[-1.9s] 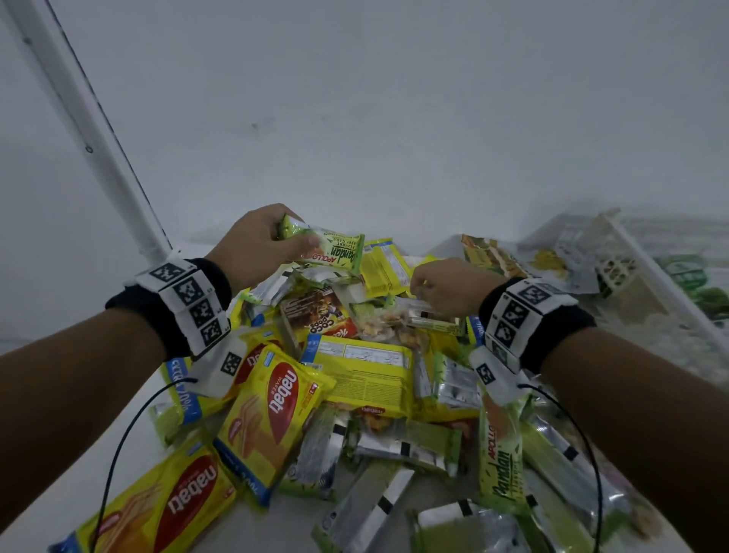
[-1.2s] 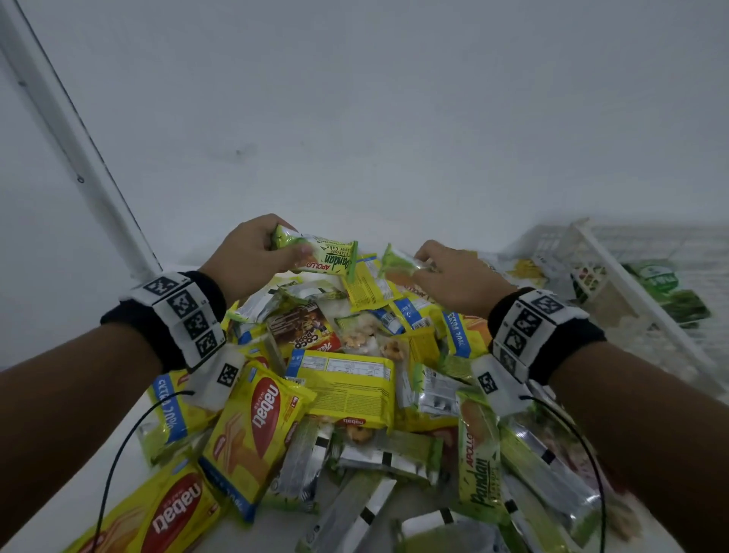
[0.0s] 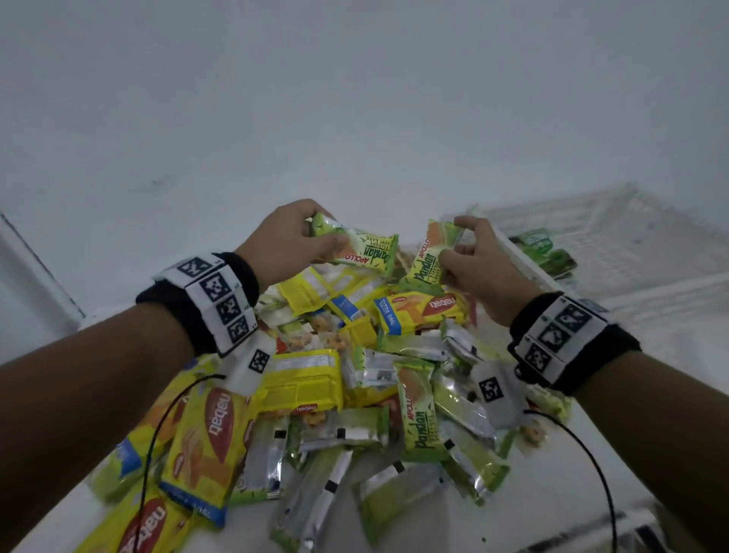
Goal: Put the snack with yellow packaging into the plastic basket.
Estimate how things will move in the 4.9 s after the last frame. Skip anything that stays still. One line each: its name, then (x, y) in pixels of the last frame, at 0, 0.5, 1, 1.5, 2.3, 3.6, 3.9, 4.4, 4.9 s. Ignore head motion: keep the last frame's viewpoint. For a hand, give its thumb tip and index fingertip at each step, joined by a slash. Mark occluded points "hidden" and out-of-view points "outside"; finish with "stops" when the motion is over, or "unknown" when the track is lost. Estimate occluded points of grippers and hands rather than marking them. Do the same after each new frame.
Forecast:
green Apollo Pandan cake packet: (355, 245) (511, 217) (539, 204) (538, 187) (537, 195) (531, 202) (548, 191) (569, 192) (574, 206)
green Apollo Pandan cake packet: (432, 255) (558, 223) (579, 216) (565, 223) (545, 283) stops
left hand: (344, 239)/(333, 229) (492, 209)/(475, 205) (523, 198)/(507, 193) (522, 182)/(503, 178) (520, 192)/(501, 191) (513, 202)/(497, 199) (525, 191)/(513, 194) (558, 190)/(548, 182) (552, 198)/(516, 191)
right hand: (441, 257)/(451, 222) (571, 200)/(571, 194) (586, 205)/(595, 180) (561, 209)/(564, 199) (551, 279)/(549, 271) (536, 257)/(540, 250) (551, 198)/(550, 173) (559, 188)/(563, 152) (564, 210)/(551, 201)

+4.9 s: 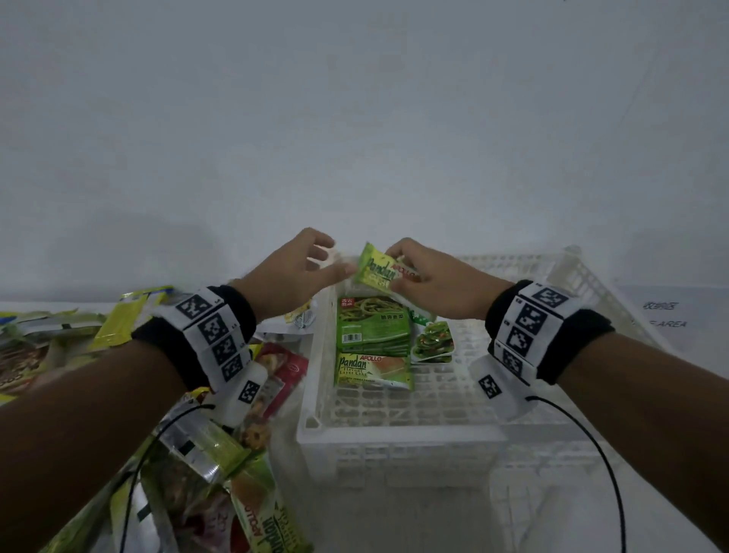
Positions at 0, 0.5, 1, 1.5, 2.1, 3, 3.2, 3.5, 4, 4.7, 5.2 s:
green Apollo Pandan cake packet: (390, 277) (433, 347) (434, 367) (440, 371) stops
green Apollo Pandan cake packet: (374, 371) (374, 371) (374, 371) (374, 371) (369, 370) (363, 383) stops
green Apollo Pandan cake packet: (205, 445) (205, 445) (205, 445) (205, 445) (205, 445) (205, 445) (205, 445) (205, 445) (205, 445) (216, 449) (176, 416)
left hand: (354, 263)/(338, 245) (342, 307)/(320, 270) (336, 306)/(320, 271) (337, 306)/(319, 271) (335, 307)/(318, 273) (240, 323)/(228, 301) (187, 351)/(191, 317) (89, 477)/(116, 438) outside/(161, 541) (174, 459)/(212, 411) (119, 433)/(145, 408)
right hand: (391, 279)/(385, 264) (433, 364)/(430, 336) (442, 381)/(435, 351) (432, 391)/(431, 354) (383, 374)/(385, 362) (276, 289)/(284, 277) (198, 295)/(218, 279) (103, 383)/(134, 369) (239, 530)/(244, 491) (252, 519)/(260, 485) (239, 515)/(260, 474)

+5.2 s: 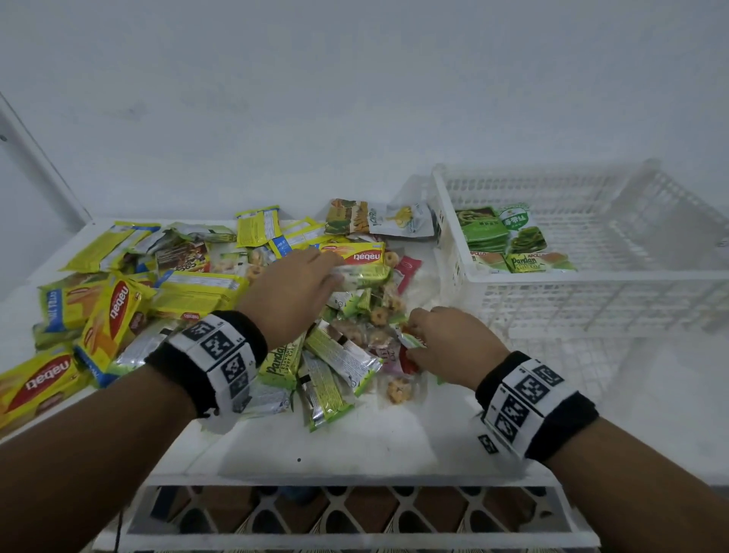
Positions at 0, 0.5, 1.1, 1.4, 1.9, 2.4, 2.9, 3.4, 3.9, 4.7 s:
green Apollo Pandan cake packet: (359, 275) (319, 281) (289, 227) (293, 252) (220, 247) (225, 260) (255, 248) (342, 220) (482, 174) (486, 137)
green Apollo Pandan cake packet: (343, 356) (343, 356) (343, 356) (343, 356) (338, 352) (340, 301) (366, 273) (450, 250) (555, 213) (529, 221)
left hand: (338, 274)/(341, 266) (294, 279)/(294, 288) (278, 236)/(268, 205) (264, 249)/(257, 233) (195, 253)/(184, 246) (202, 267)/(203, 249) (239, 247)/(242, 232) (320, 217)/(320, 204) (448, 174)/(450, 163) (459, 143)/(451, 137)
right hand: (408, 348)/(414, 326) (329, 291)/(340, 267) (303, 255)/(305, 249) (316, 256)/(315, 238) (324, 357)/(342, 335) (341, 306)/(347, 286) (359, 279)/(366, 272) (459, 231)/(453, 230) (560, 190)/(558, 199) (522, 208)/(518, 205)

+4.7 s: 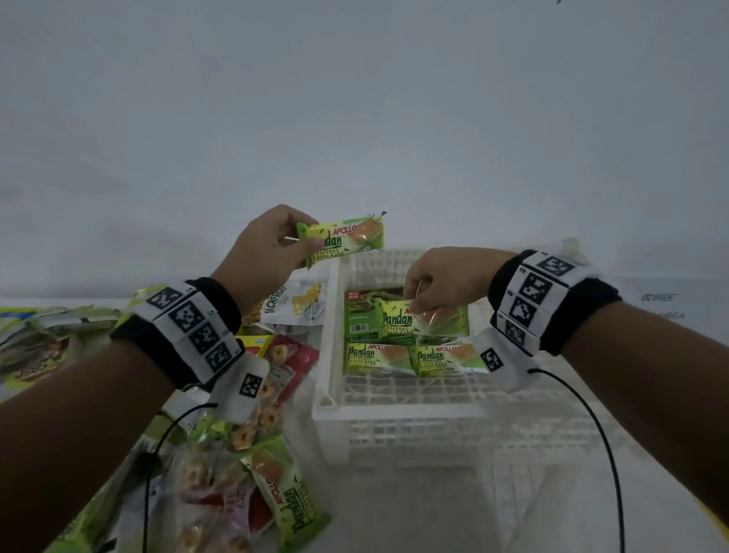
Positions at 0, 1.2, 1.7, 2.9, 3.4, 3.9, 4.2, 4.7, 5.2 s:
green Apollo Pandan cake packet: (341, 238) (346, 253) (364, 264) (453, 352) (452, 354) stops
green Apollo Pandan cake packet: (421, 318) (371, 351) (381, 357) stops
left hand: (320, 240)/(315, 232) (325, 256)/(322, 248) (345, 263)/(341, 255) (343, 311)/(330, 271) (344, 309)/(329, 269) (323, 298)/(303, 260) (221, 346)/(212, 310) (110, 454)/(127, 430) outside/(159, 548)
right hand: (406, 307)/(407, 302) (376, 371)/(364, 336) (376, 310)/(385, 290) (453, 364)/(442, 336) (448, 369)/(436, 335) (368, 291)/(380, 268) (259, 297)/(279, 257) (135, 399)/(176, 356) (263, 507)/(268, 462)

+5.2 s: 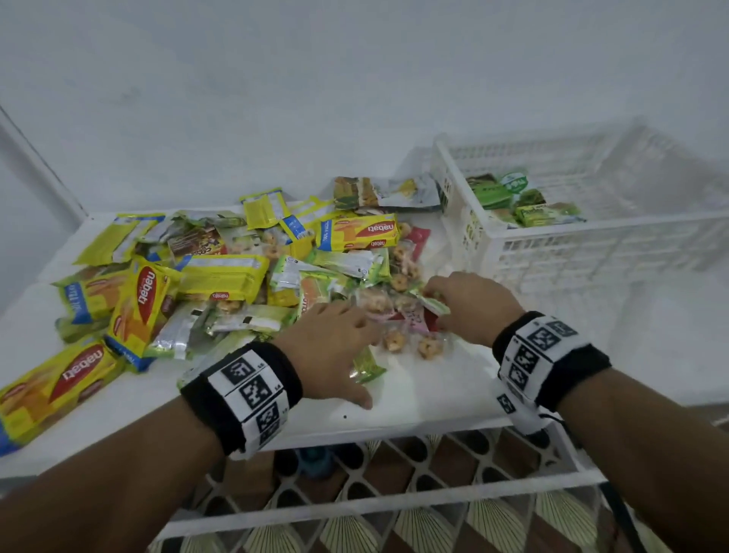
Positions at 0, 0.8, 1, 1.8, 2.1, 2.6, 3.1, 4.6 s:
green Apollo Pandan cake packet: (361, 359) (357, 285) (355, 276) (347, 269) (348, 262) (347, 262) (340, 255) (480, 119)
green Apollo Pandan cake packet: (433, 306) (433, 306) (433, 306) (433, 306) (435, 303) (412, 286) (406, 272) (537, 160)
left hand: (376, 399)/(380, 339) (329, 252)/(337, 263) (318, 252)/(326, 258) (335, 265)/(336, 257) (338, 256)/(339, 247) (336, 253)/(337, 246) (330, 246)/(330, 237) (495, 101)/(485, 104)
right hand: (437, 319)/(429, 294) (393, 276)/(380, 274) (385, 270)/(376, 277) (394, 267)/(392, 249) (423, 311)/(426, 286) (403, 301)/(406, 265) (391, 264)/(390, 229) (544, 136)/(552, 130)

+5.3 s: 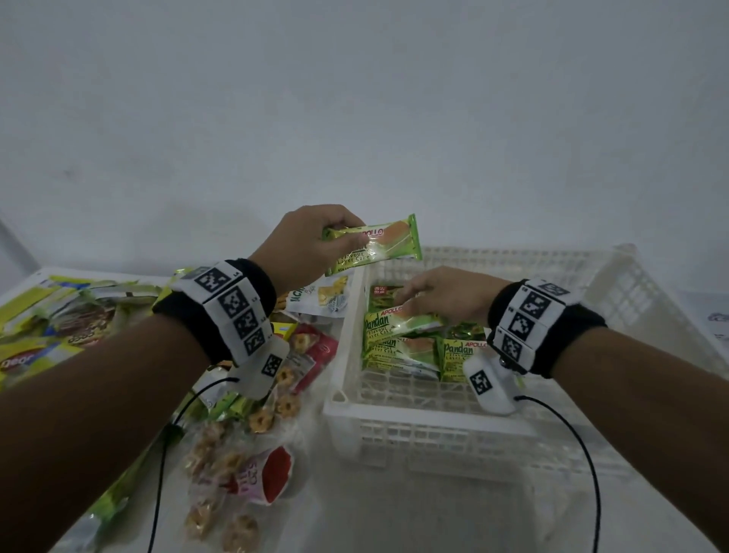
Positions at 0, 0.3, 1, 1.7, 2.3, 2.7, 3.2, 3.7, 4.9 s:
green Apollo Pandan cake packet: (374, 243) (376, 247) (371, 252) (395, 258) (451, 282) (466, 302) (477, 339) (480, 342) (493, 341)
left hand: (367, 234)/(364, 234) (370, 237)/(369, 238) (364, 242)/(365, 242) (386, 246)/(384, 246) (385, 269)/(352, 243) (372, 279)/(360, 248) (369, 282)/(364, 255) (371, 282)/(366, 256) (380, 276)/(358, 246)
right hand: (399, 312)/(395, 310) (406, 348)/(402, 315) (400, 366)/(394, 321) (408, 286)/(421, 266) (452, 300)/(453, 269) (468, 319)/(468, 291) (473, 355)/(472, 325) (485, 356)/(472, 324) (452, 314)/(462, 289)

